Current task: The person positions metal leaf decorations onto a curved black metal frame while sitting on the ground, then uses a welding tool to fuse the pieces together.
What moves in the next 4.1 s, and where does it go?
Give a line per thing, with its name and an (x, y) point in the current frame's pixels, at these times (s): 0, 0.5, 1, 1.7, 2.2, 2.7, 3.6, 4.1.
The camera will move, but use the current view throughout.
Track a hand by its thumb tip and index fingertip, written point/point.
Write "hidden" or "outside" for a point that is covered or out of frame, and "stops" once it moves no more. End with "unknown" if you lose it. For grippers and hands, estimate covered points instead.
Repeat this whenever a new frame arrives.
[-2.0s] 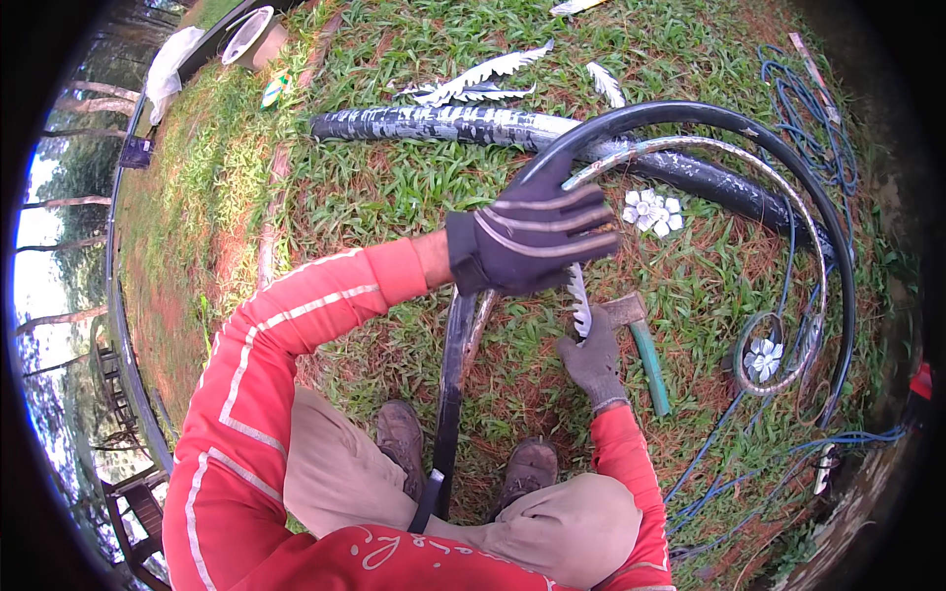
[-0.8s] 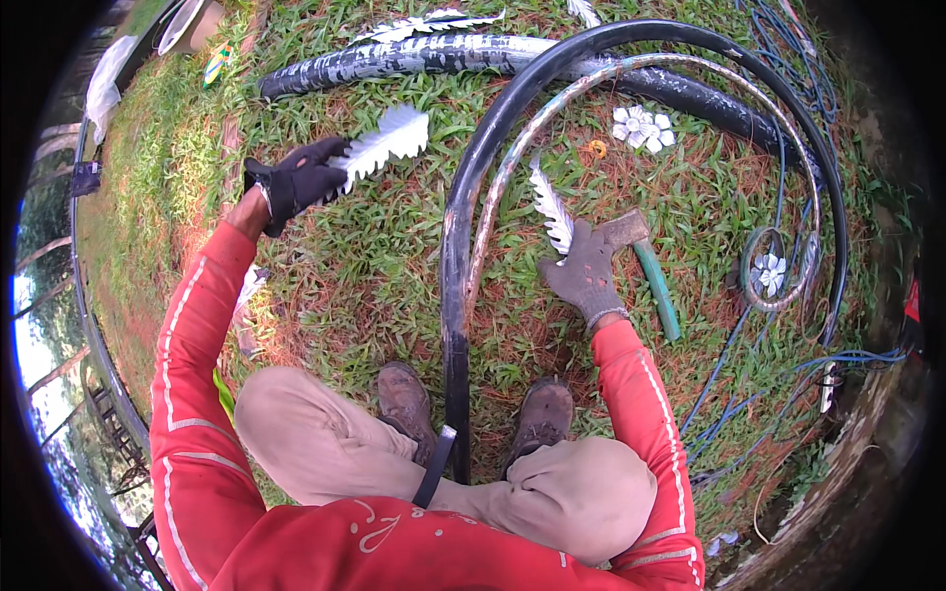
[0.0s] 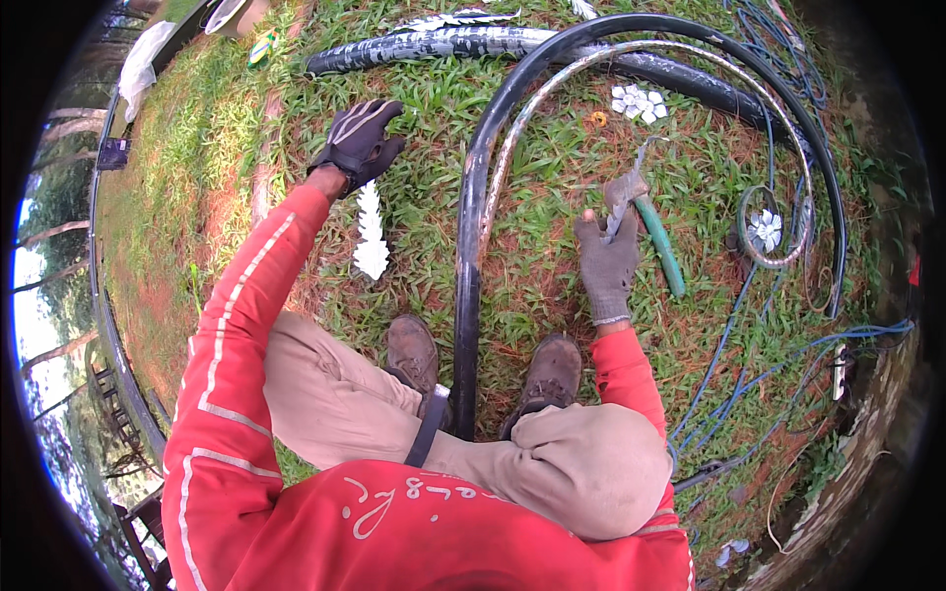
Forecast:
serrated silver metal leaf: (625, 192) (513, 189) (518, 185) (499, 195) (494, 222) (496, 232) stops
serrated silver metal leaf: (370, 230) (388, 222) (442, 200) (462, 219) (455, 221) (453, 226) (455, 223) (460, 220)
left hand: (396, 153)/(401, 119) (403, 237)/(402, 238) (437, 233)/(427, 231) (462, 237)/(479, 229) (471, 241)/(489, 225) (478, 248)/(495, 226) (490, 265)/(501, 241) (487, 268)/(494, 248)
right hand: (582, 215)/(610, 209) (474, 231)/(512, 216) (476, 228)/(497, 218) (465, 240)/(499, 216) (487, 244)/(487, 216) (488, 248)/(496, 211) (497, 249)/(494, 235) (520, 261)/(529, 239)

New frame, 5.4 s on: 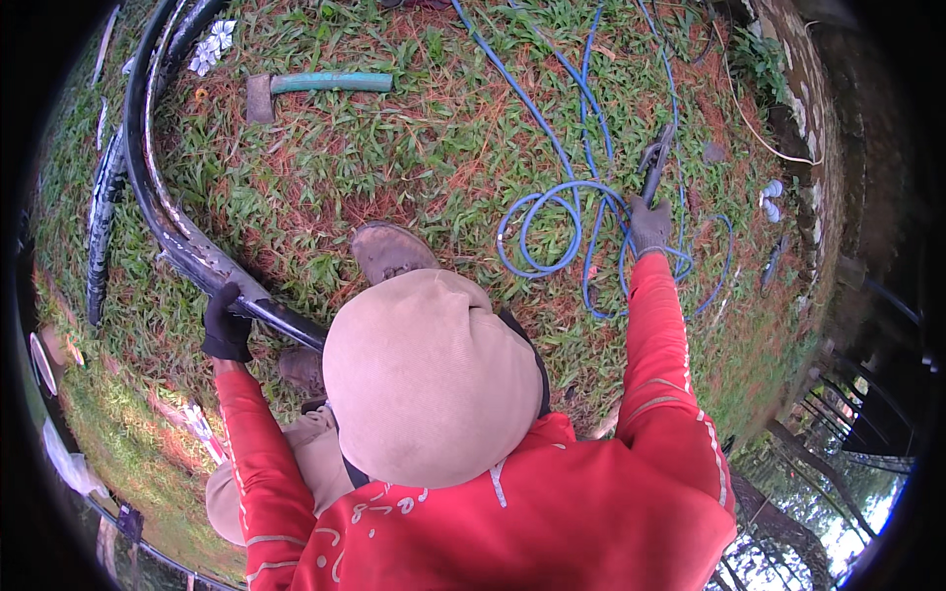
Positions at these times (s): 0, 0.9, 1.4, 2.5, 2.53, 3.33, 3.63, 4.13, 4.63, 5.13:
serrated silver metal leaf: (207, 248) (239, 256) (237, 256) (236, 260) (236, 259) (234, 257) (233, 255) (234, 254) (222, 238) (230, 248)
serrated silver metal leaf: (180, 269) (210, 276) (211, 278) hidden hidden hidden hidden hidden hidden (191, 263)
welding electrode holder with blue cable: (655, 167) (506, 161) (372, 216) (355, 244) stops
right hand: (646, 203)/(672, 209) (508, 231)/(509, 210) (421, 250)/(413, 218) (399, 268)/(377, 232) (398, 268)/(376, 232) (394, 270)/(374, 229) (394, 271)/(373, 230) (399, 271)/(375, 233) (390, 272)/(367, 234) (400, 270)/(376, 234)

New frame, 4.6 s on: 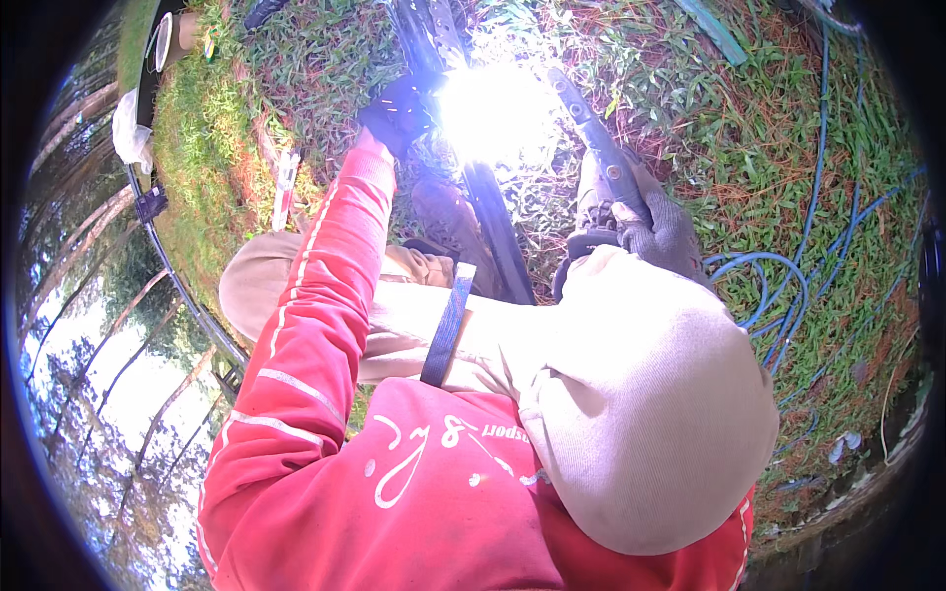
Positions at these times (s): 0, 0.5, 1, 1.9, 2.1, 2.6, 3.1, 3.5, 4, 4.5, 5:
serrated silver metal leaf: (449, 37) (451, 51) stops
left hand: (420, 87)/(433, 82) (437, 84)/(450, 83) (438, 83)/(453, 84) (436, 84)/(450, 84) (439, 83)/(454, 83) (438, 82)/(456, 82) (431, 85)/(448, 81) stops
right hand: (610, 206)/(617, 154) (618, 211)/(622, 161) (616, 212)/(627, 162) (614, 212)/(624, 159) (615, 213)/(624, 159) (624, 212)/(622, 155) (614, 214)/(621, 161) (624, 218)/(637, 165) (623, 214)/(621, 157) (620, 210)/(621, 159) (624, 210)/(633, 163)

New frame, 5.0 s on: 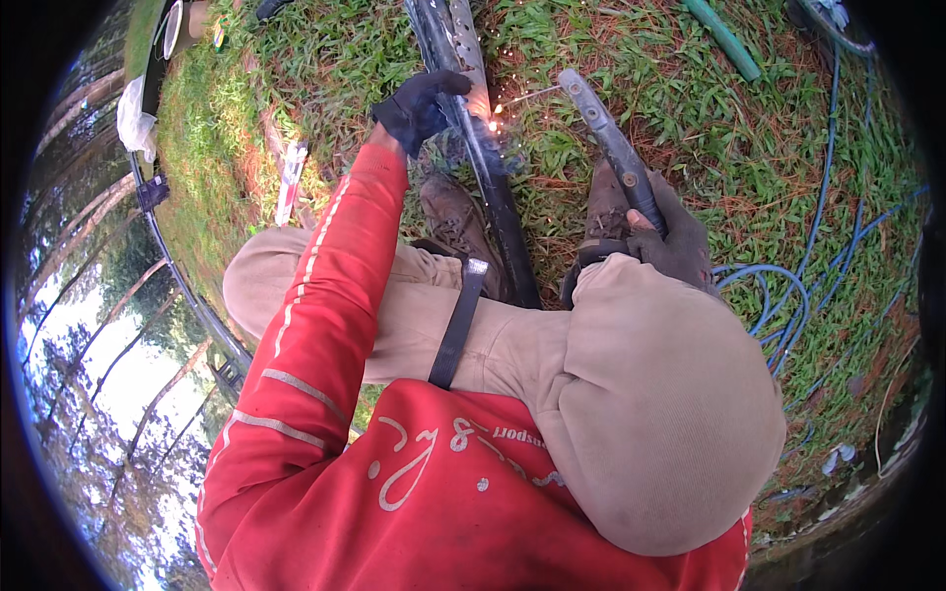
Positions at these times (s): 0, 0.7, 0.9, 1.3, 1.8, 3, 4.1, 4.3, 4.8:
welding electrode holder with blue cable: (613, 146) (604, 154) (604, 154) (601, 153) (620, 143) (599, 152) (597, 151) (595, 151) (628, 107)
left hand: (451, 79)/(465, 83) (458, 79)/(475, 83) (463, 79)/(480, 84) (458, 79)/(471, 84) (454, 81)/(466, 86) (455, 88)/(470, 82) (459, 80)/(473, 83) (453, 84)/(470, 87) (469, 105)/(479, 93)
right hand: (636, 219)/(647, 173) (631, 225)/(639, 167) (629, 227)/(637, 171) (632, 223)/(635, 167) (636, 217)/(648, 171) (629, 227)/(639, 173) (631, 227)/(637, 171) (630, 227)/(636, 172) (639, 194)/(656, 150)

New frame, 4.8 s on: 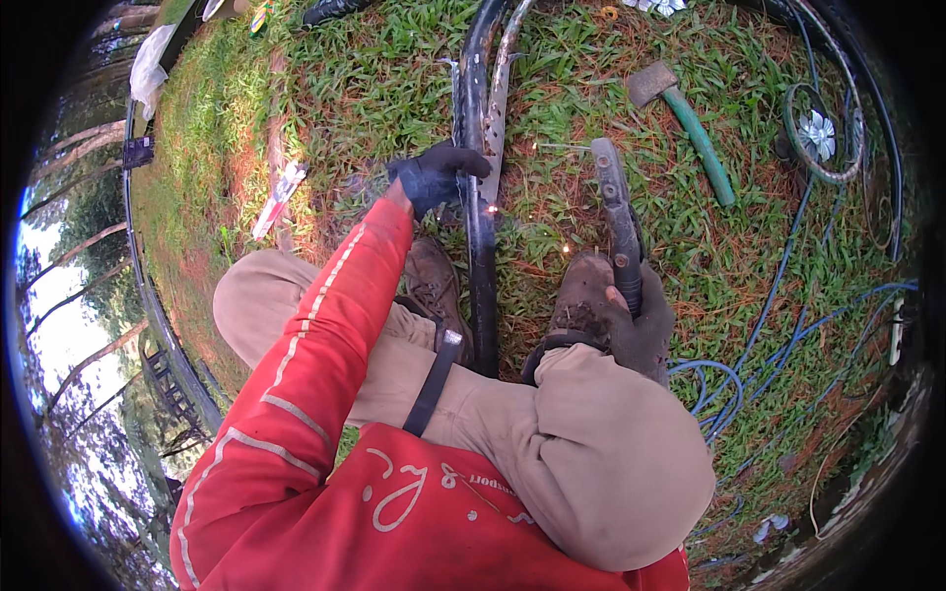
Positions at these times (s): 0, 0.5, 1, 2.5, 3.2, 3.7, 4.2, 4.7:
welding electrode holder with blue cable: (619, 219) (596, 122) (586, 118) stops
left hand: (479, 182)/(490, 172) (493, 166)/(501, 172) stops
right hand: (611, 294)/(634, 260) (597, 194)/(623, 151) (589, 183)/(619, 143) stops

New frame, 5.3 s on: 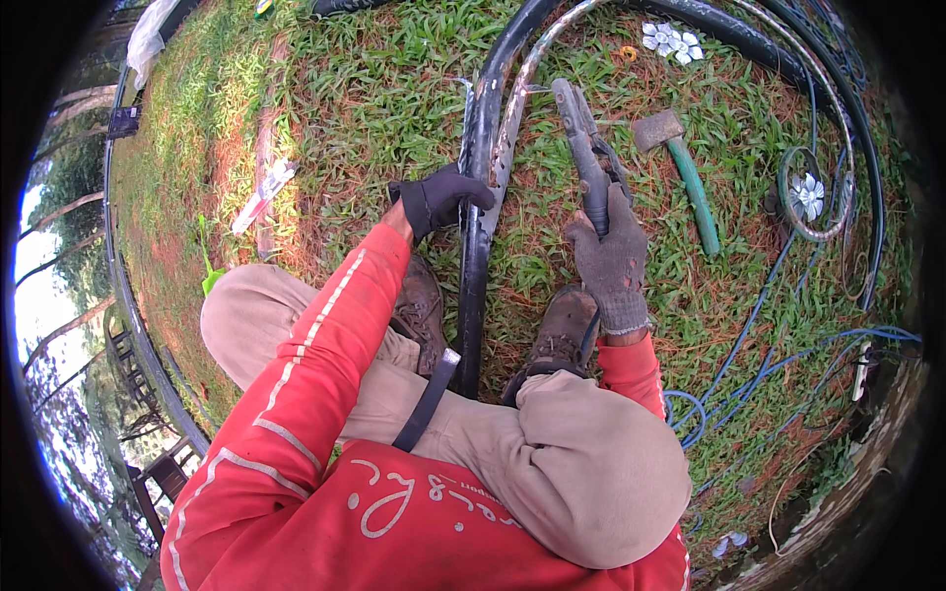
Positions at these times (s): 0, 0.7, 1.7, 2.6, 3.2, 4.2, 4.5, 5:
welding electrode holder with blue cable: (585, 157) (584, 156) (637, 170) (626, 176) (618, 177) (545, 177) (554, 196) (543, 193)
left hand: (485, 194)/(490, 200) (489, 193)/(490, 200) (491, 196)/(492, 189) (495, 200)/(498, 188) (499, 198)/(505, 181) stops
right hand: (579, 219)/(613, 187) (578, 218)/(608, 186) (614, 234)/(642, 212) (603, 239)/(635, 216) (596, 240)/(612, 229) (549, 227)/(546, 222) (549, 231)/(539, 227) (540, 223)/(540, 222)

